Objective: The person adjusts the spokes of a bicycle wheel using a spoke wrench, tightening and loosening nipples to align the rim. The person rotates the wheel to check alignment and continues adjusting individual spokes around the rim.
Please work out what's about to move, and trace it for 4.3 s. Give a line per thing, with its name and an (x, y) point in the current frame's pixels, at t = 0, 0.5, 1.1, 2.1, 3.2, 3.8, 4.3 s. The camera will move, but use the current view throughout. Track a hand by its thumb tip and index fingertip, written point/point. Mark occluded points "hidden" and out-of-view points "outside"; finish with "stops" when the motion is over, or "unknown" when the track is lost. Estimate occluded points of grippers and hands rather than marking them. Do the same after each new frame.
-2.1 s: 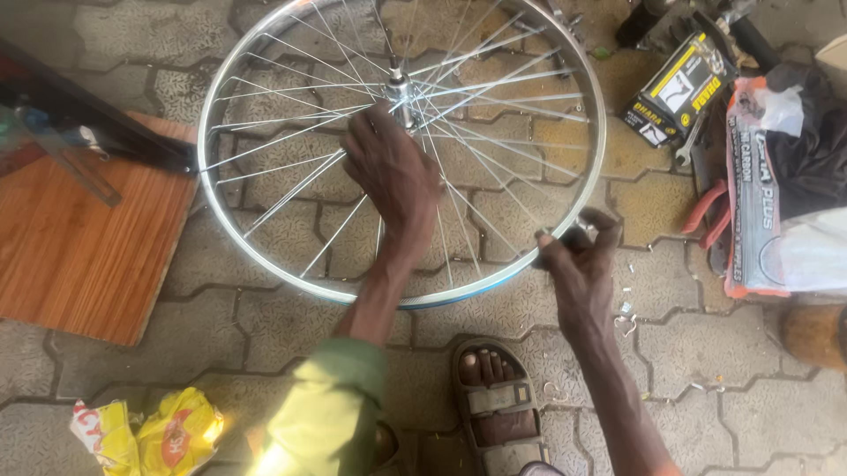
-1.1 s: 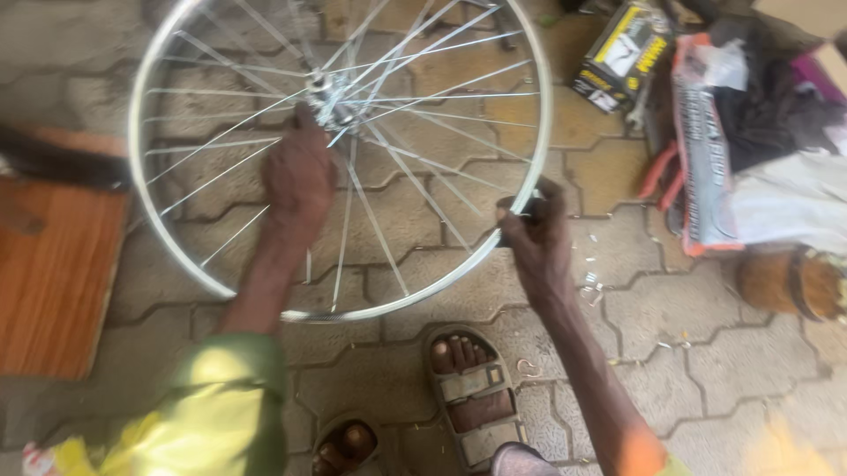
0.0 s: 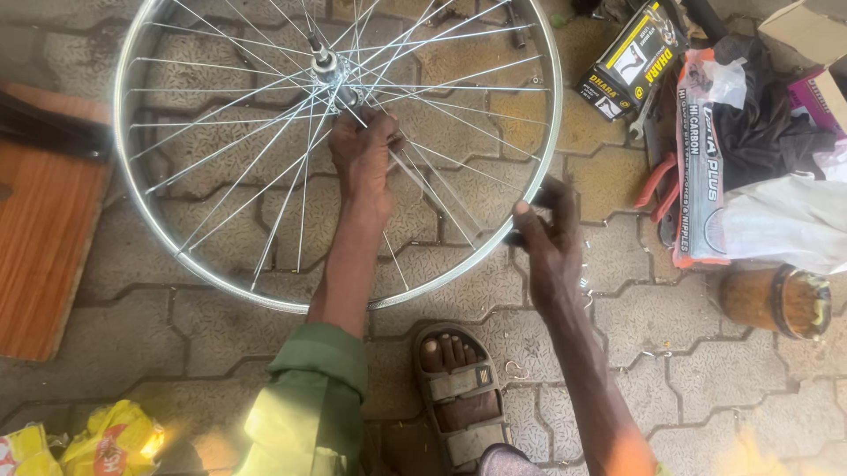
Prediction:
left hand: (394, 119)/(384, 117) (457, 141)/(398, 141) (505, 204)/(489, 217) (511, 194)/(511, 196) (510, 193)/(517, 189) (511, 194)/(523, 172) (510, 189)/(519, 165)
right hand: (521, 206)/(540, 184) (525, 193)/(539, 175) (577, 194)/(571, 185) (544, 209)/(547, 196) (525, 209)/(535, 195) (523, 210)/(527, 203) (595, 226)/(589, 216)

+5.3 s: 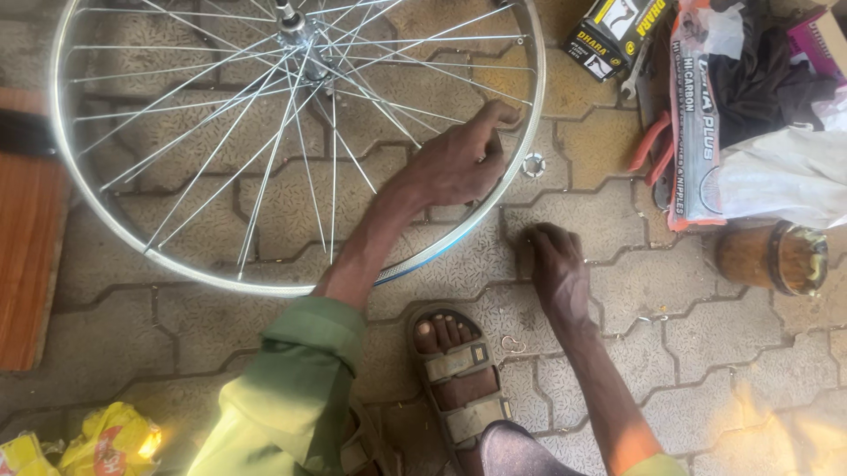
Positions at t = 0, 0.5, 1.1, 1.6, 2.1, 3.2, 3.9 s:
left hand: (505, 156)/(522, 116) (492, 161)/(504, 138) (488, 147)/(478, 132) (494, 221)/(484, 207) (496, 223)/(484, 211) (493, 163)/(499, 153) (492, 160)/(501, 151)
right hand: (527, 240)/(530, 231) (536, 234)/(533, 228) (562, 218)/(560, 208) (544, 108)/(544, 94) (545, 98)/(541, 95) (530, 181)/(532, 170) (519, 193)/(523, 196)

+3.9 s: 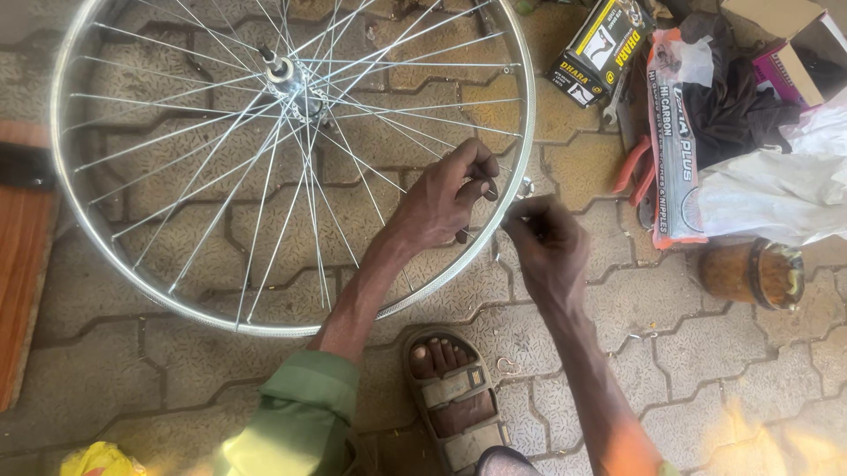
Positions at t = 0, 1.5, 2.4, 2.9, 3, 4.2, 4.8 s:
silver spoked bicycle wheel: (294, 114) (341, 126) (359, 142) (356, 145) (354, 144) (337, 139) (332, 143)
left hand: (483, 185)/(491, 176) (384, 76)/(382, 68) outside outside outside outside outside
right hand: (510, 216)/(514, 219) (503, 222)/(496, 186) (537, 260)/(526, 235) (536, 265)/(519, 235) (538, 269)/(521, 239) (533, 251)/(499, 236) (530, 245)/(490, 246)

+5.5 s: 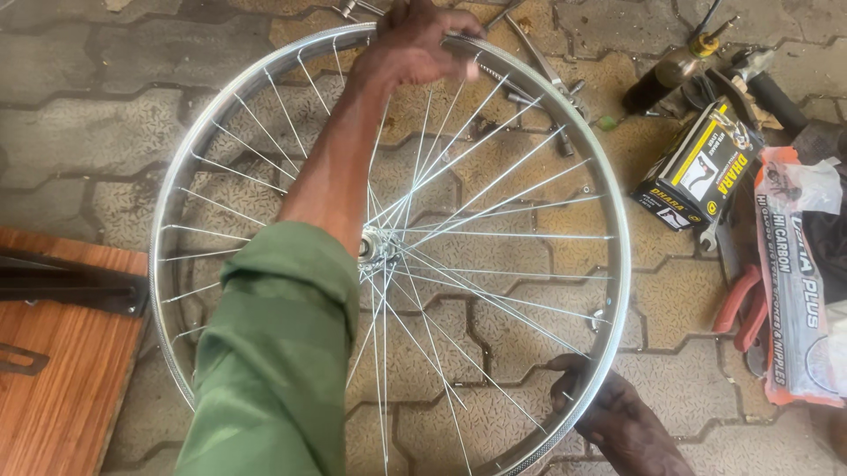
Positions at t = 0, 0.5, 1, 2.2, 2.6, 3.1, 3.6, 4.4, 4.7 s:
silver spoked bicycle wheel: (390, 257) (387, 253) (384, 255) (375, 250) (371, 249) (361, 241) (366, 240) (371, 248) (373, 249)
left hand: (476, 72)/(475, 37) (492, 54)/(479, 59) (508, 64)/(510, 69) (546, 118)/(559, 110) (591, 180)/(584, 164) (578, 178)/(594, 176) (596, 180)/(605, 175) (545, 317)/(541, 315) (581, 320)/(580, 318)
right hand: (561, 408)/(552, 374) (558, 406)/(548, 372) (565, 399)/(552, 363) (563, 391)/(549, 350) (566, 384)/(552, 344) (567, 383)/(550, 347) (576, 368)/(561, 330) (597, 341)/(597, 338) (595, 349)/(595, 340)

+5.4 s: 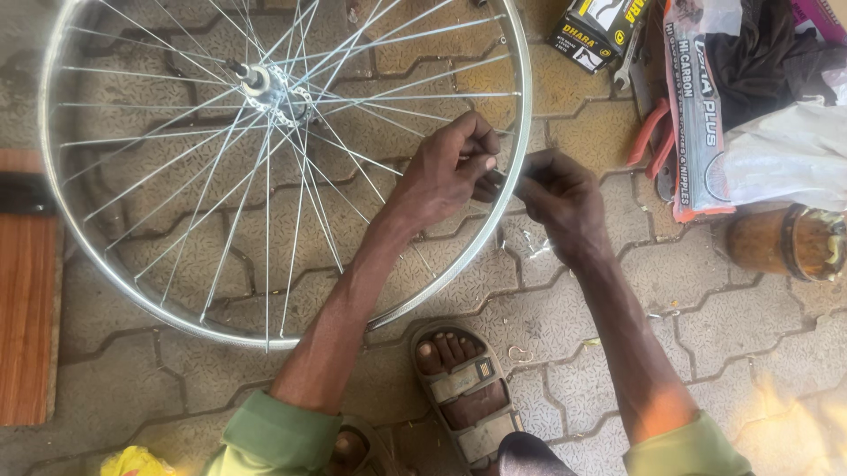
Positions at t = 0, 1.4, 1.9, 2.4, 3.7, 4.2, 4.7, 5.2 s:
left hand: (493, 157)/(495, 151) (496, 145)/(500, 121) (495, 149)/(495, 116) (508, 152)/(509, 117) (518, 182)/(510, 155) (516, 161)/(508, 152) (503, 155)/(506, 135) (498, 158)/(500, 137)
right hand: (515, 183)/(517, 178) (513, 181)/(514, 175) (533, 160)/(539, 130) (528, 139)/(527, 136) (522, 49)/(518, 53) (526, 52)/(520, 53) (520, 48)/(521, 53) (534, 52)/(523, 54)

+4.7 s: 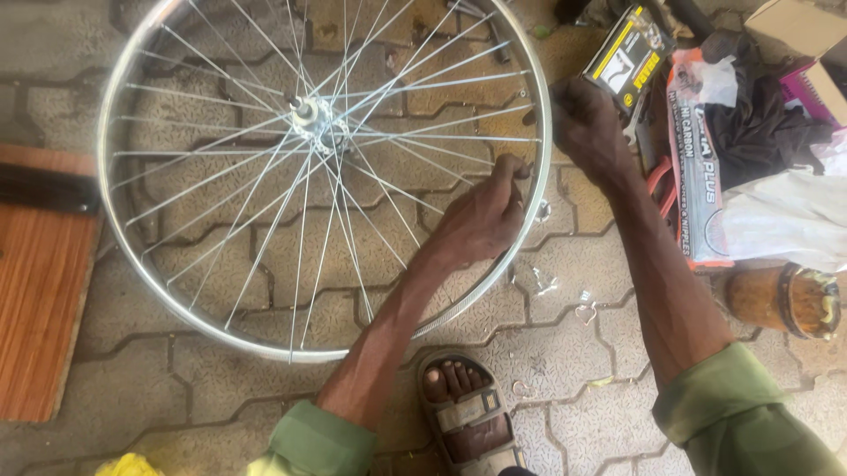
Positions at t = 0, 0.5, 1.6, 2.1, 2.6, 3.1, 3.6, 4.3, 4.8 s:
left hand: (519, 195)/(523, 177) (514, 198)/(518, 178) (341, 204)/(342, 225) (397, 187)/(385, 209) (477, 213)/(468, 208) (499, 215)/(502, 208) (512, 201)/(517, 204) (506, 205)/(509, 197) (513, 205)/(515, 187)
right hand: (540, 102)/(541, 106) (552, 106)/(542, 108) (565, 43)/(555, 48) (542, 246)/(534, 250) (539, 214)/(532, 223) (552, 222)/(543, 210) (534, 224)/(536, 215) (532, 223)/(541, 214) (532, 220)/(531, 216)

